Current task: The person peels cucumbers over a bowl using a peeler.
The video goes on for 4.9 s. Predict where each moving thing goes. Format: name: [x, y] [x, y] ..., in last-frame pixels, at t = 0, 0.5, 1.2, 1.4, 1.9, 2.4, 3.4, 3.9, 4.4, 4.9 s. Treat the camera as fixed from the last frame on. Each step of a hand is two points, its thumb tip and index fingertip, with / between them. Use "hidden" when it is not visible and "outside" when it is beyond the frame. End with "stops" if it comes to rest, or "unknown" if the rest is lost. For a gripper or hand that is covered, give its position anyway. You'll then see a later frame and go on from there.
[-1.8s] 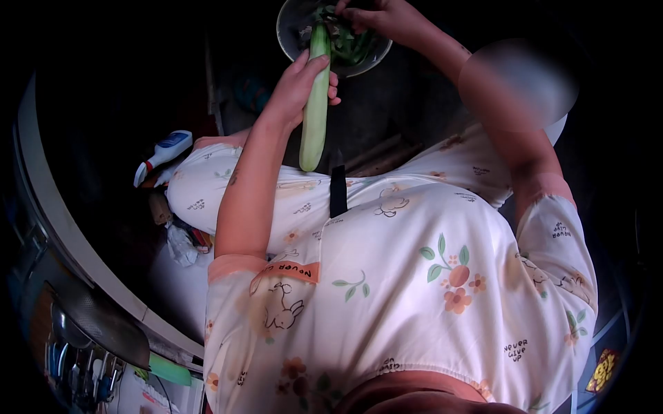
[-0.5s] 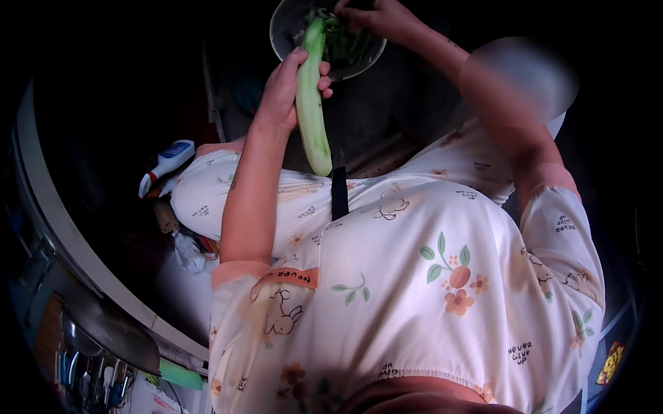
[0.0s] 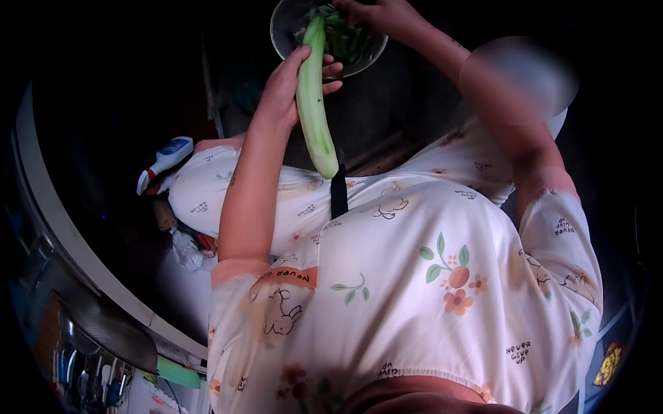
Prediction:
pale peeled cucumber: [311, 98] [312, 101] [316, 96] [311, 91] [307, 104] [309, 103] [309, 104] [305, 106] [309, 100] [298, 106]
black-handled peeler: [334, 10] [330, 13] [325, 25] [342, 5] [325, 30] [329, 27] [334, 13] stops
left hand: [307, 45]/[323, 48] [306, 48]/[323, 53] [312, 47]/[324, 46] [311, 47]/[321, 40] [296, 46]/[313, 50] [293, 44]/[312, 46] [302, 43]/[321, 49] [307, 47]/[321, 51] [318, 43]/[325, 46] [318, 49]/[324, 56]
right hand: [342, 5]/[340, 6] [340, 8]/[336, 9] [319, 28]/[319, 31] [338, 5]/[337, 9] [323, 27]/[319, 28] [322, 29]/[317, 28] [336, 7]/[331, 7] [332, 11]/[329, 12] [341, 1]/[327, 2] [337, 32]/[342, 37]

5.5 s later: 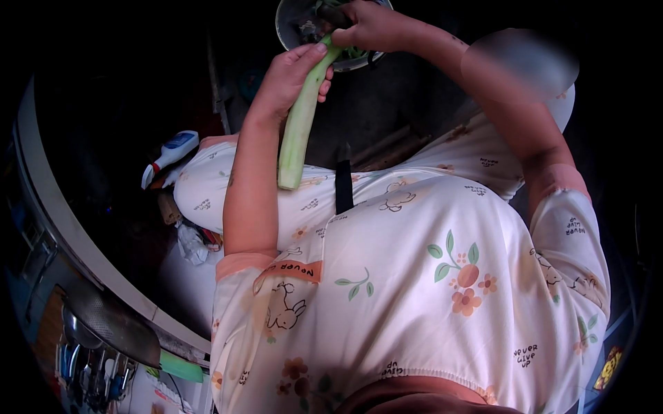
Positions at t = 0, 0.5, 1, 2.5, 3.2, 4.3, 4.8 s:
pale peeled cucumber: [300, 112] [303, 102] [306, 84] [313, 77] [340, 144] [351, 129] [340, 106]
black-handled peeler: [334, 14] outside outside outside [357, 25] [386, 4] outside
left hand: [326, 47]/[334, 59] [314, 47]/[335, 42] [321, 73]/[327, 30] [331, 62]/[331, 34] [362, 93]/[369, 112] [348, 131]/[341, 124] [353, 109]/[355, 78]
right hand: [335, 39]/[349, 37] outside outside/[329, 0] [342, 10]/[328, 7] [349, 42]/[339, 45] [375, 19]/[363, 18] outside

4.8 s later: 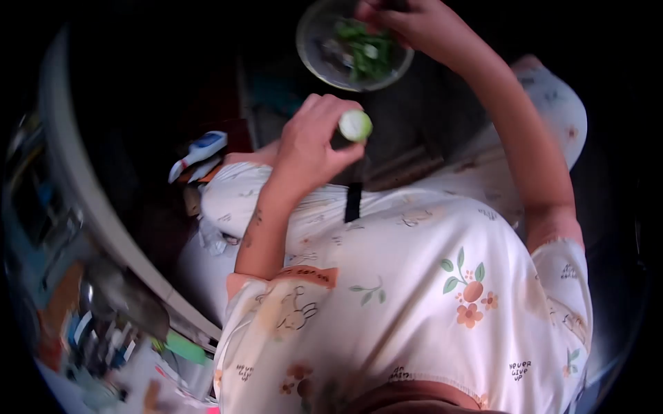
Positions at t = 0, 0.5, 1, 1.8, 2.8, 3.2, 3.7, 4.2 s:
pale peeled cucumber: [353, 126] [200, 159] [86, 209] hidden hidden hidden hidden hidden
thick green cucumber: hidden [148, 363] [139, 315] [188, 194] [335, 86] [333, 90] [318, 80] [321, 80]
black-handled peeler: [390, 5] [370, 3] [350, 11] [375, 3] [346, 43] [368, 16] [340, 82] [336, 82]
left hand: [355, 141]/[357, 113] [42, 230]/[32, 237] [134, 313]/[118, 306] [160, 183]/[182, 143] [313, 67]/[338, 69] [315, 80]/[339, 83] [296, 67]/[321, 68] [304, 62]/[334, 51]
right hand: [360, 13]/[349, 15] [354, 17]/[341, 19] [340, 25]/[331, 29] [342, 15]/[345, 22] [344, 46]/[341, 43] [364, 21]/[362, 19] [332, 100]/[322, 92] [333, 95]/[325, 90]

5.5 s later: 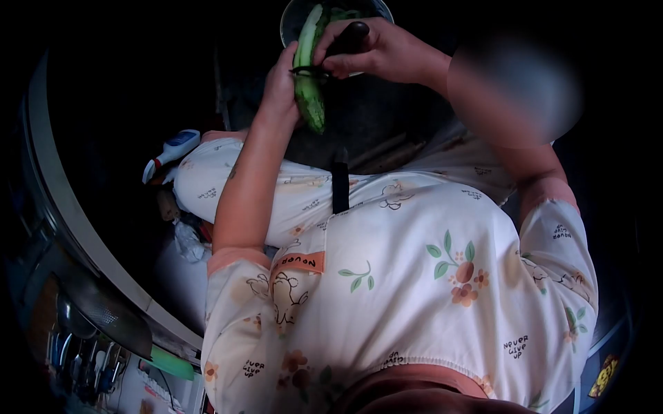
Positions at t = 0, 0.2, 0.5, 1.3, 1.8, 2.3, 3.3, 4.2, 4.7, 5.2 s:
thick green cucumber: [306, 67] [312, 76] [307, 70] [307, 72] [303, 73] [298, 85] [317, 72] [307, 73] [308, 65] [334, 56]
black-handled peeler: [335, 50] [344, 9] [343, 11] [339, 18] [338, 26] [338, 33] [338, 30] [359, 27] [341, 52] [352, 41]
left hand: [290, 42]/[322, 45] [302, 44]/[327, 54] [294, 47]/[316, 55] [295, 50]/[314, 61] [297, 47]/[313, 58] [306, 50]/[318, 63] [321, 33]/[328, 42] [281, 24]/[320, 28] [251, 24]/[305, 14] [330, 44]/[327, 42]
right hand: [326, 65]/[317, 61] [344, 10]/[340, 8] outside [334, 10]/[330, 11] outside [333, 51]/[320, 28] [336, 35]/[337, 18] [341, 39]/[329, 29] [325, 73]/[323, 57] [332, 54]/[339, 52]

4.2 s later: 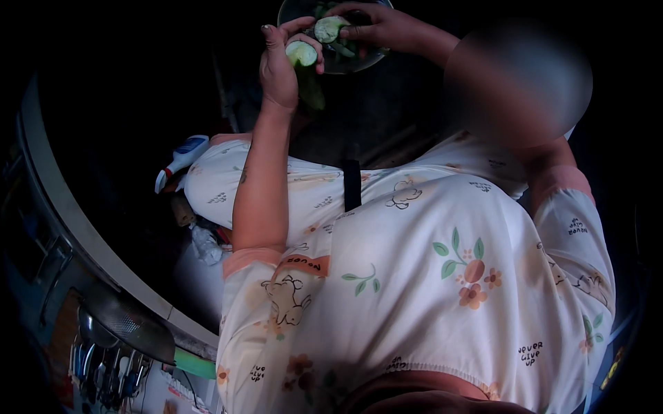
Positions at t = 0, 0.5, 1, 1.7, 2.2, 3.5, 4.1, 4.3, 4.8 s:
thick green cucumber: [307, 72] [307, 64] [333, 51] [340, 50] [326, 18] [326, 18] [326, 18] [326, 18] hidden
curved dark green cucumber: hidden hidden hidden hidden hidden outside [312, 76] [319, 76] [326, 81]
black-handled peeler: [355, 20] [340, 47] [350, 35] [349, 29] [350, 10] outside [347, 18] [337, 50] [333, 18]
left hand: [271, 26]/[314, 25] [240, 30]/[296, 13] [327, 40]/[324, 38] [326, 39]/[330, 38] [270, 56]/[273, 51] unknown
right hand: [337, 34]/[324, 25] [325, 71]/[322, 54] [330, 50]/[338, 47] [335, 41]/[346, 46] [337, 20]/[338, 11] [325, 5]/[327, 15] [338, 34]/[328, 30] [339, 74]/[326, 69] [328, 29]/[323, 29]

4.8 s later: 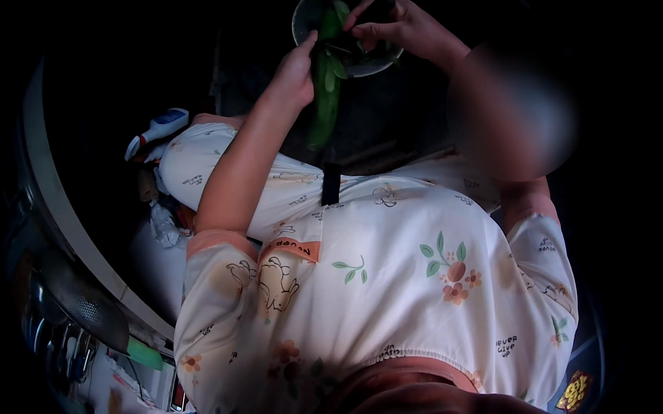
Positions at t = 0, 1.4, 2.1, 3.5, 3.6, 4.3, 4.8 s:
black-handled peeler: [363, 21] [371, 25] [360, 12] [351, 56] [352, 50] [358, 13] [358, 26]
left hand: [312, 34]/[333, 29] [301, 30]/[328, 32] [324, 33]/[346, 43] [303, 29]/[327, 32] [307, 30]/[332, 30] [303, 28]/[324, 36] [309, 31]/[331, 35]
right hand: [355, 29]/[349, 28] [355, 36]/[342, 34] [365, 6]/[357, 8] [342, 69]/[331, 71] [346, 57]/[335, 60] [356, 12]/[349, 3] [359, 25]/[349, 25]

